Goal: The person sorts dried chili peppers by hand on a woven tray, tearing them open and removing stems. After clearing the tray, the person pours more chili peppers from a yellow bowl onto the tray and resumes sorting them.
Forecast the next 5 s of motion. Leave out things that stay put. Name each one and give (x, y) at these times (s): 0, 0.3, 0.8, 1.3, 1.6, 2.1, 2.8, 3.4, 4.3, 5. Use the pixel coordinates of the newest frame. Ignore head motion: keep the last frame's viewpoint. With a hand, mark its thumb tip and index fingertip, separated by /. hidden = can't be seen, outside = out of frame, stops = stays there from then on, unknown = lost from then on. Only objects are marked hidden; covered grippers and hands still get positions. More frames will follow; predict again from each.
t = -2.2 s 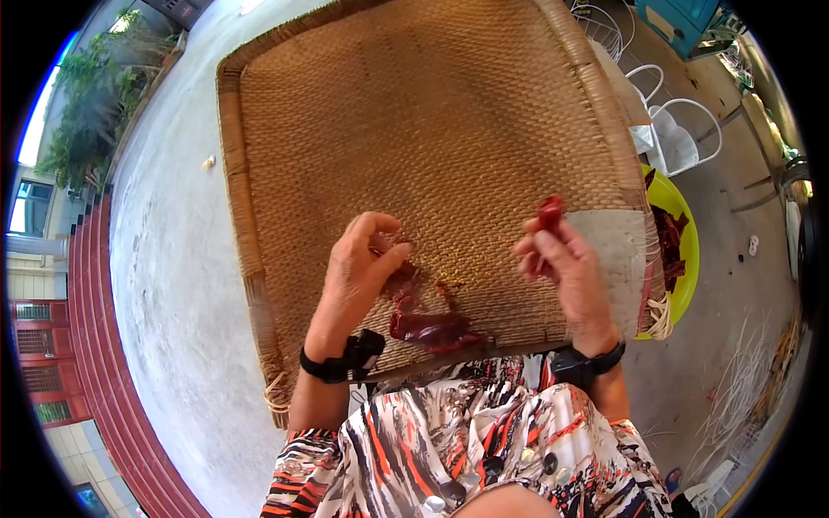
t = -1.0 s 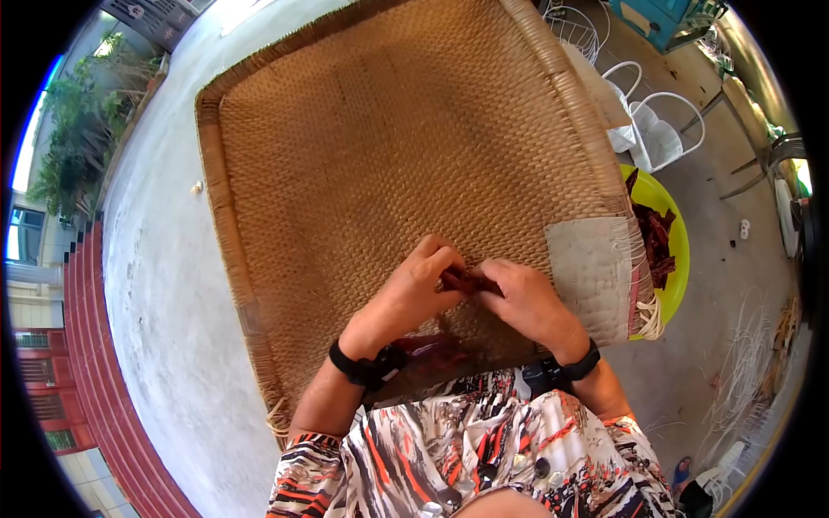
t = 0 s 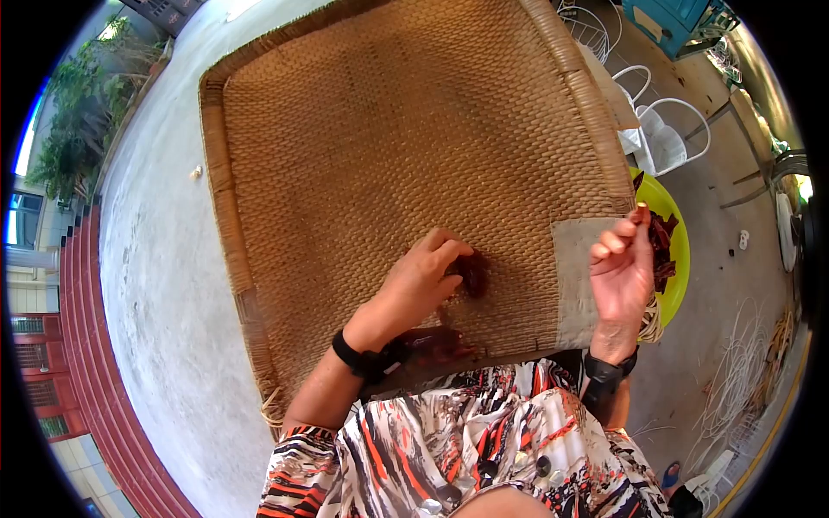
dried red chili pepper: (471, 273) (477, 278) (485, 273) (495, 263) (493, 266) (675, 233) hidden hidden hidden hidden
small dark chili piece: hidden (481, 245) (481, 245) (481, 245) (481, 245) (479, 238) (480, 276) hidden hidden hidden
left hand: (458, 278)/(467, 257) (451, 275)/(459, 259) (462, 256)/(455, 241) (480, 295)/(469, 282) (477, 307)/(481, 291) (458, 282)/(475, 249) (471, 283)/(471, 271) (388, 306)/(384, 288) (424, 301)/(432, 282) (422, 294)/(419, 284)
right hand: (651, 231)/(636, 211) (571, 244)/(561, 231) (487, 277)/(488, 261) (497, 264)/(491, 253) (494, 274)/(486, 264) (664, 238)/(652, 228) (489, 272)/(483, 268) (641, 235)/(620, 227) (590, 223)/(577, 218) (616, 228)/(600, 222)

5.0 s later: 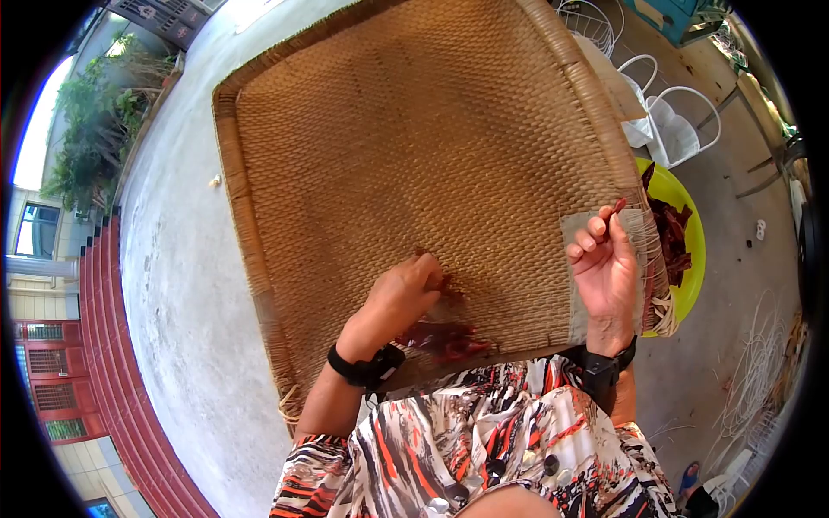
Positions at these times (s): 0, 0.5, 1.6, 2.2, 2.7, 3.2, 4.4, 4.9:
large dark red chili pepper: (434, 335) (434, 335) (434, 335) (434, 335) (434, 335) (428, 327) (624, 199) hidden
thin red chili strip: hidden hidden hidden hidden hidden hidden (452, 327) (474, 306)
small chili scrap: (421, 251) (421, 251) (418, 253) (473, 280) (520, 259) hidden hidden hidden
left hand: (434, 291)/(431, 281) (441, 292)/(442, 280) (417, 262)/(415, 247) (466, 290)/(460, 282) (433, 295)/(431, 277) (411, 342)/(408, 313) (447, 329)/(448, 305) (455, 313)/(446, 302)
right hand: (623, 219)/(606, 213) (601, 236)/(580, 219) (692, 230)/(682, 211) (479, 288)/(480, 278) (526, 253)/(526, 251) (663, 228)/(648, 220) (623, 224)/(608, 217) (504, 299)/(500, 282)

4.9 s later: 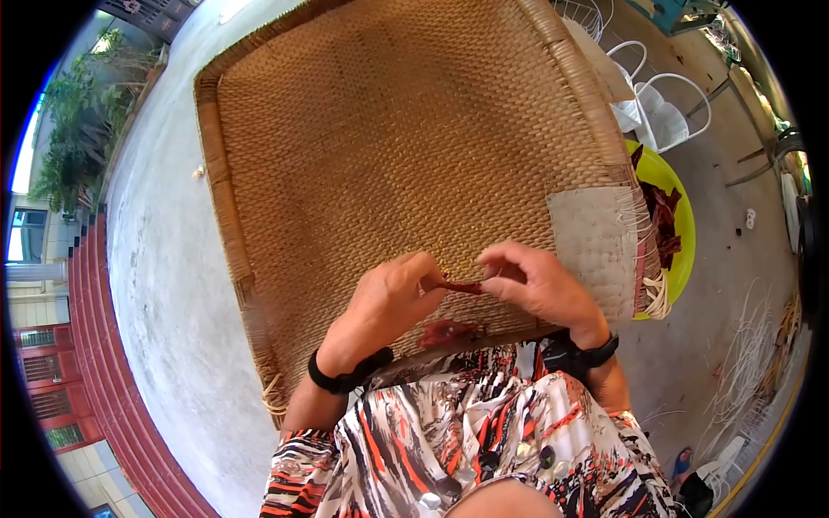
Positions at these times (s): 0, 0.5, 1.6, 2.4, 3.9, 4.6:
yellow plastic bowl: (666, 221) (666, 221) (666, 221) (666, 221) (666, 221) (647, 228)
bright red chili piece: (448, 334) (448, 334) (448, 334) (455, 329) (579, 209) hidden
thin red chili strip: (459, 286) (463, 258) hidden hidden hidden hidden
small red chili piece: hidden hidden (465, 284) (647, 194) hidden hidden
left hand: (440, 294)/(430, 282) (437, 279)/(430, 268) (463, 291)/(453, 282) (440, 340)/(437, 314) (416, 235)/(424, 237) (416, 234)/(423, 236)
right hand: (490, 278)/(485, 261) (488, 254)/(481, 257) (473, 297)/(470, 278) (651, 207)/(635, 196) (596, 219)/(592, 210) (683, 221)/(697, 215)

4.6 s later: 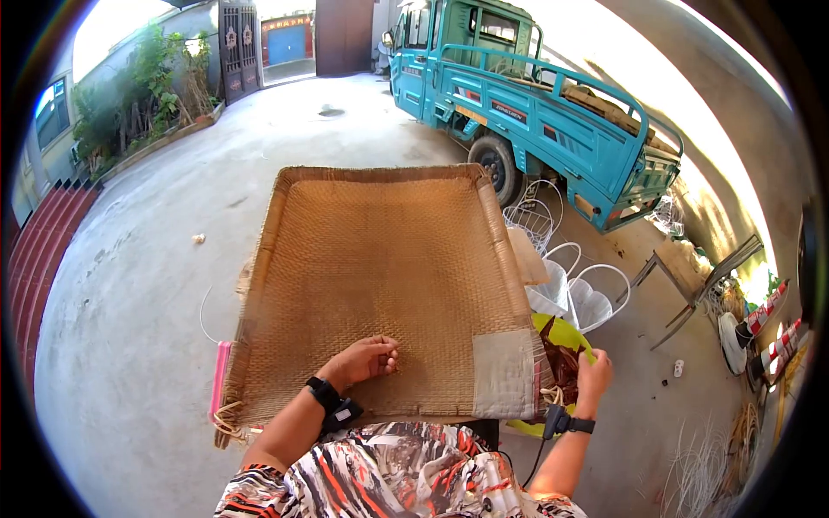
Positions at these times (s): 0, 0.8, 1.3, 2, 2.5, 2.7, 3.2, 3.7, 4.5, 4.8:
yellow plastic bowl: (557, 369) (574, 351) (594, 261) (419, 231) (460, 189) (477, 195) (373, 212) (139, 297) (225, 373) (216, 363)
pile of dried chili peppers: (561, 369) (578, 353) (598, 264) (387, 289) (375, 317) stops
left hand: (389, 342)/(394, 345) (391, 344)/(396, 345) (394, 345)/(396, 347) (391, 343)/(401, 347) (376, 371)/(368, 369) (370, 352)/(356, 345) (307, 295)/(325, 290) (131, 365)/(131, 361) (225, 421)/(236, 421) (201, 395)/(198, 392)
right hand: (583, 355)/(596, 350) (591, 392)/(588, 391) (618, 332)/(629, 318) (490, 283)/(503, 251) (520, 276)/(542, 255) (526, 279)/(551, 261) (477, 308)/(481, 281) (489, 305)/(477, 297) (469, 319)/(463, 313) (480, 324)/(483, 311)

